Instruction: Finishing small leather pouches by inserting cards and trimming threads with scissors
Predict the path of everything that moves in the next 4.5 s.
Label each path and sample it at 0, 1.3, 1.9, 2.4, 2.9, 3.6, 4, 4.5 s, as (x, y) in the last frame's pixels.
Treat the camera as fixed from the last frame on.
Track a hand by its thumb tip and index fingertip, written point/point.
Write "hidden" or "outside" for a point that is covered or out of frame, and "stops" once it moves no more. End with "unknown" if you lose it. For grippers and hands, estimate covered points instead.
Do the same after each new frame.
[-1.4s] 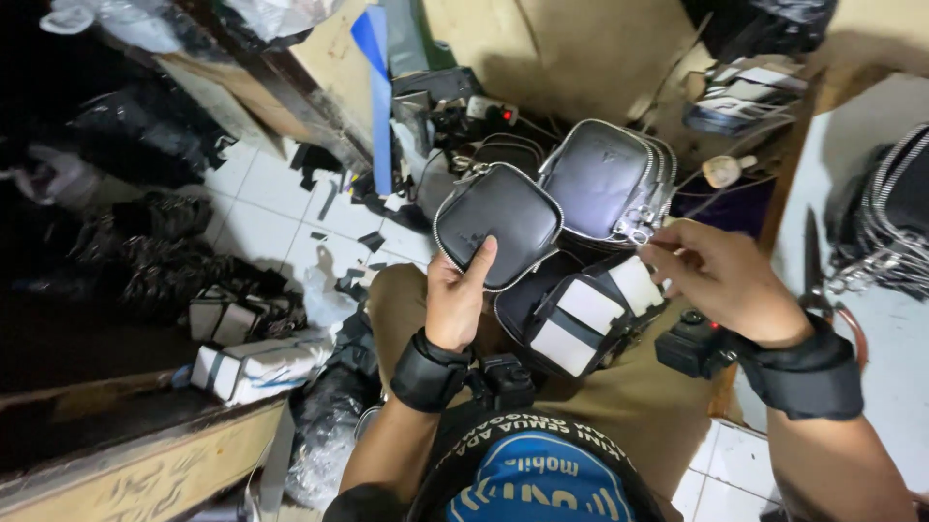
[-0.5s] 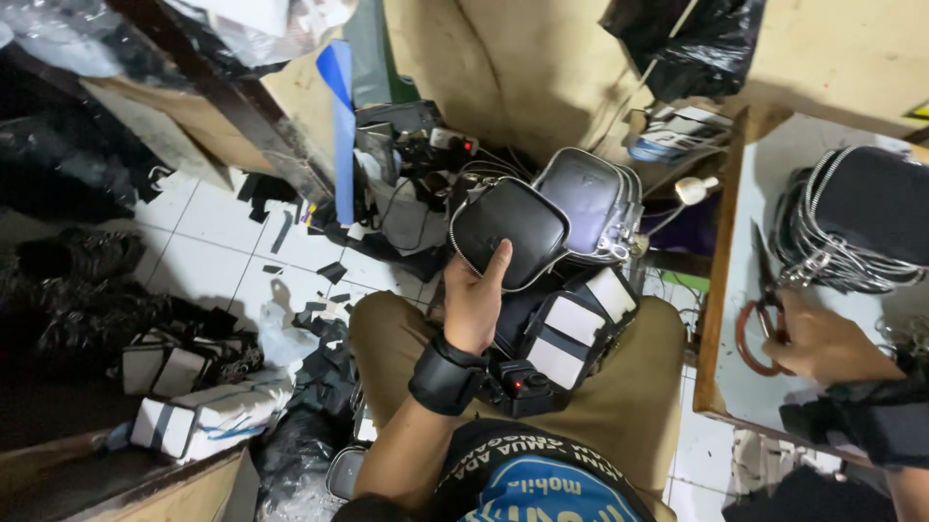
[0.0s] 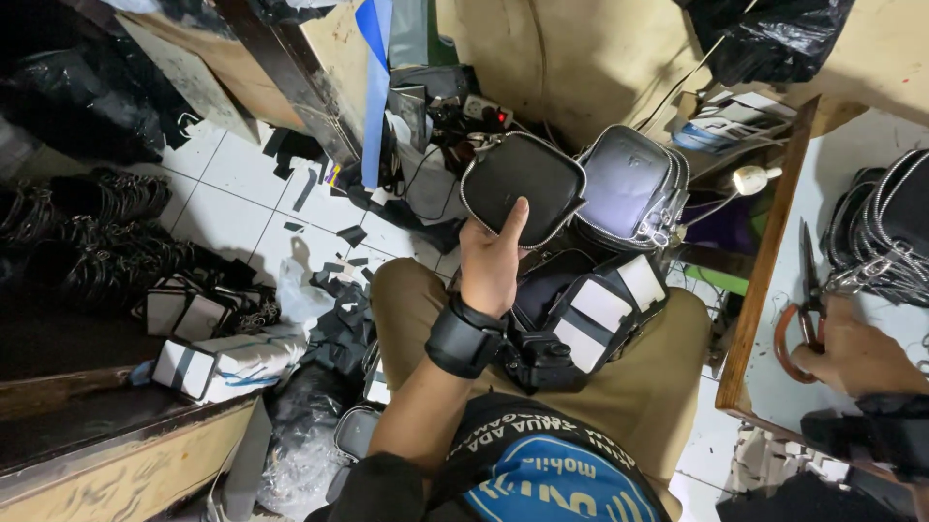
black leather pouch with silver zipper: (523, 190) (549, 167) (532, 177) (529, 163) (518, 174) (538, 170) (548, 170) (551, 181)
large scissors with red-brown handles: (811, 306) (637, 258) (678, 273) (851, 308) (829, 315) (874, 295) stops
left hand: (522, 201)/(524, 201) (535, 205)/(530, 183) (523, 200)/(518, 196) (513, 189)/(508, 183) (505, 187)/(501, 193) (530, 215)/(527, 225) (556, 210)/(513, 178) (553, 230)/(517, 202)
right hand: (793, 354)/(823, 322) (632, 291)/(643, 242) (664, 299)/(667, 251) (831, 332)/(848, 315) (810, 340)/(823, 317) (702, 280)/(702, 229) (676, 248)/(667, 197) (719, 235)/(702, 180)

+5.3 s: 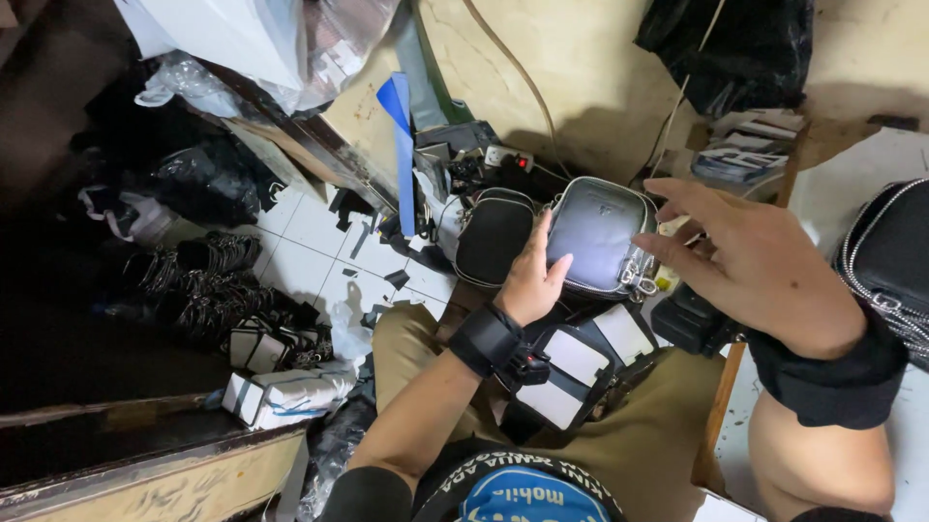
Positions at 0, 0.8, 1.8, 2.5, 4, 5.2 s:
black leather pouch with white card backing: (562, 377) (562, 371) (531, 271) (538, 278) (524, 251) (525, 249)
left hand: (569, 258)/(547, 213) (563, 349)/(561, 323) (485, 261)/(478, 238) (525, 267)/(522, 238) (509, 269)/(508, 247) (513, 285)/(538, 271)
right hand: (644, 244)/(647, 189) (582, 285)/(572, 236) (558, 244)/(552, 208) (553, 248)/(548, 229) (586, 228)/(569, 236) (564, 247)/(558, 251)

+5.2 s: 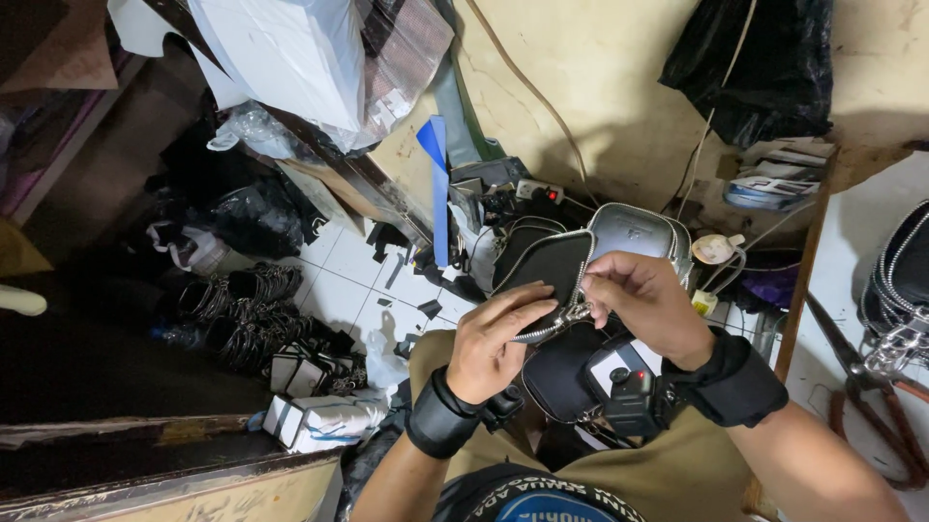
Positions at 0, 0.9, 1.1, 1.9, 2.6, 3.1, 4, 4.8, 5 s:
left hand: (534, 318)/(558, 306) (517, 309)/(540, 294) (523, 311)/(545, 296) (528, 305)/(539, 285) (530, 297)/(535, 281) (527, 294)/(532, 281) (541, 301)/(541, 283) (543, 302)/(547, 286) (543, 302)/(548, 287)
right hand: (585, 283)/(580, 285) (582, 283)/(576, 284) (586, 287)/(578, 279) (579, 277)/(574, 272) (563, 296)/(559, 282) (571, 306)/(551, 291) (572, 291)/(563, 265) (566, 285)/(561, 273) (564, 288)/(562, 277)

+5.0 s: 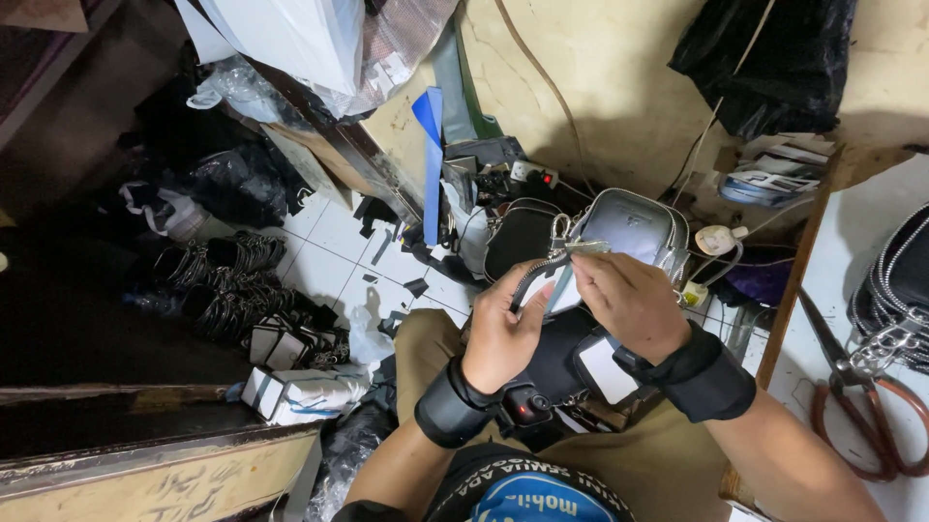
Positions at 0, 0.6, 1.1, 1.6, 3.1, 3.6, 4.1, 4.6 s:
black leather pouch with white card backing: (559, 280) (558, 287) (555, 281) (559, 271) (564, 276) (563, 289) (563, 298) (563, 306)
right hand: (570, 270)/(569, 259) (581, 269)/(580, 270) (573, 278)/(580, 265) (587, 268)/(586, 261) (578, 269)/(582, 261) (580, 268)/(586, 267) (577, 268)/(572, 257) (577, 265)/(576, 265)

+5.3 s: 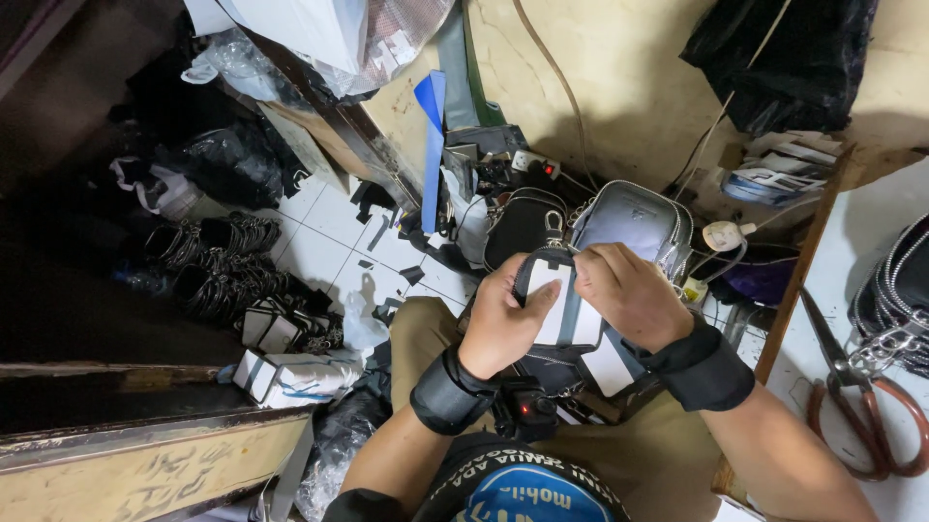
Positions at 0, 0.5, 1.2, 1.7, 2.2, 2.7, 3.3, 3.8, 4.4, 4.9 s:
black leather pouch with white card backing: (565, 302) (564, 301) (565, 301) (562, 300) (559, 297) (562, 292) (566, 295) (535, 263) (536, 253) (529, 252)
left hand: (555, 280)/(555, 264) (553, 281)/(553, 265) (554, 280)/(555, 268) (555, 281)/(556, 268) (557, 281)/(559, 267) (556, 284)/(555, 264) (558, 282)/(557, 263) (554, 297)/(570, 287) (514, 279)/(485, 233) (528, 286)/(531, 274)
right hand: (580, 267)/(581, 259) (579, 267)/(577, 262) (583, 268)/(583, 267) (592, 265)/(591, 264) (585, 268)/(586, 267) (580, 266)/(589, 257) (596, 261)/(596, 262) (608, 266)/(608, 258) (590, 284)/(612, 265) (648, 339)/(662, 309)

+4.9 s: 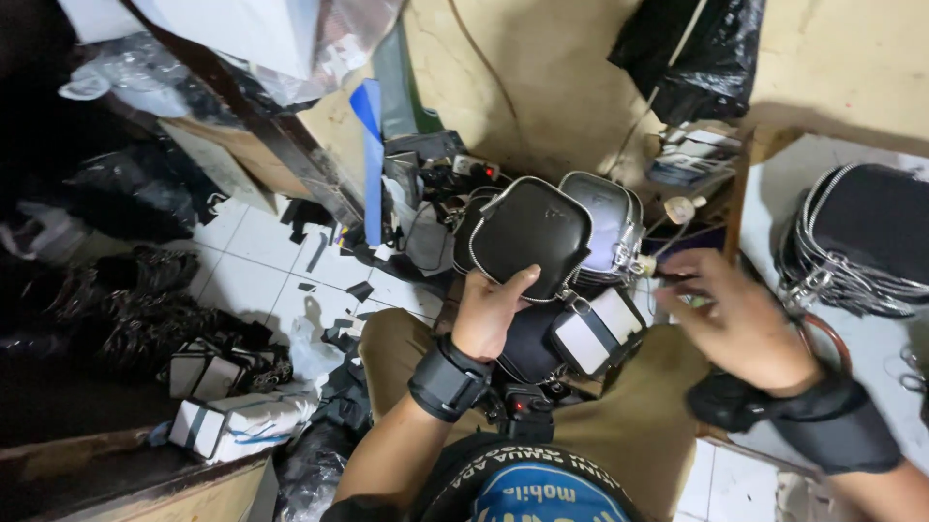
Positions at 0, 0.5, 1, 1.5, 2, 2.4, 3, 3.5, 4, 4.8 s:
black leather pouch with white card backing: (530, 239) (527, 242) (516, 239) (517, 233) (523, 238) (527, 240) (522, 240) (532, 239) (557, 250) (600, 235)
large scissors with red-brown handles: (791, 312) (772, 312) (774, 311) (649, 310) (627, 304) (627, 306) (763, 309) (798, 331) (822, 324) (822, 324)
left hand: (535, 272)/(534, 260) (540, 267)/(539, 269) (528, 264)/(525, 260) (525, 262)/(524, 248) (529, 264)/(528, 271) (529, 266)/(508, 279) (529, 263)/(528, 267) (542, 267)/(542, 266) (557, 282)/(561, 254) (597, 262)/(583, 235)
right hand: (663, 300)/(666, 271) (763, 361)/(771, 317) (786, 364)/(792, 325) (657, 358)/(659, 301) (638, 342)/(631, 287) (640, 344)/(626, 292) (760, 336)/(781, 316) (800, 360)/(810, 347) (684, 322)/(691, 259) (644, 214)/(629, 194)

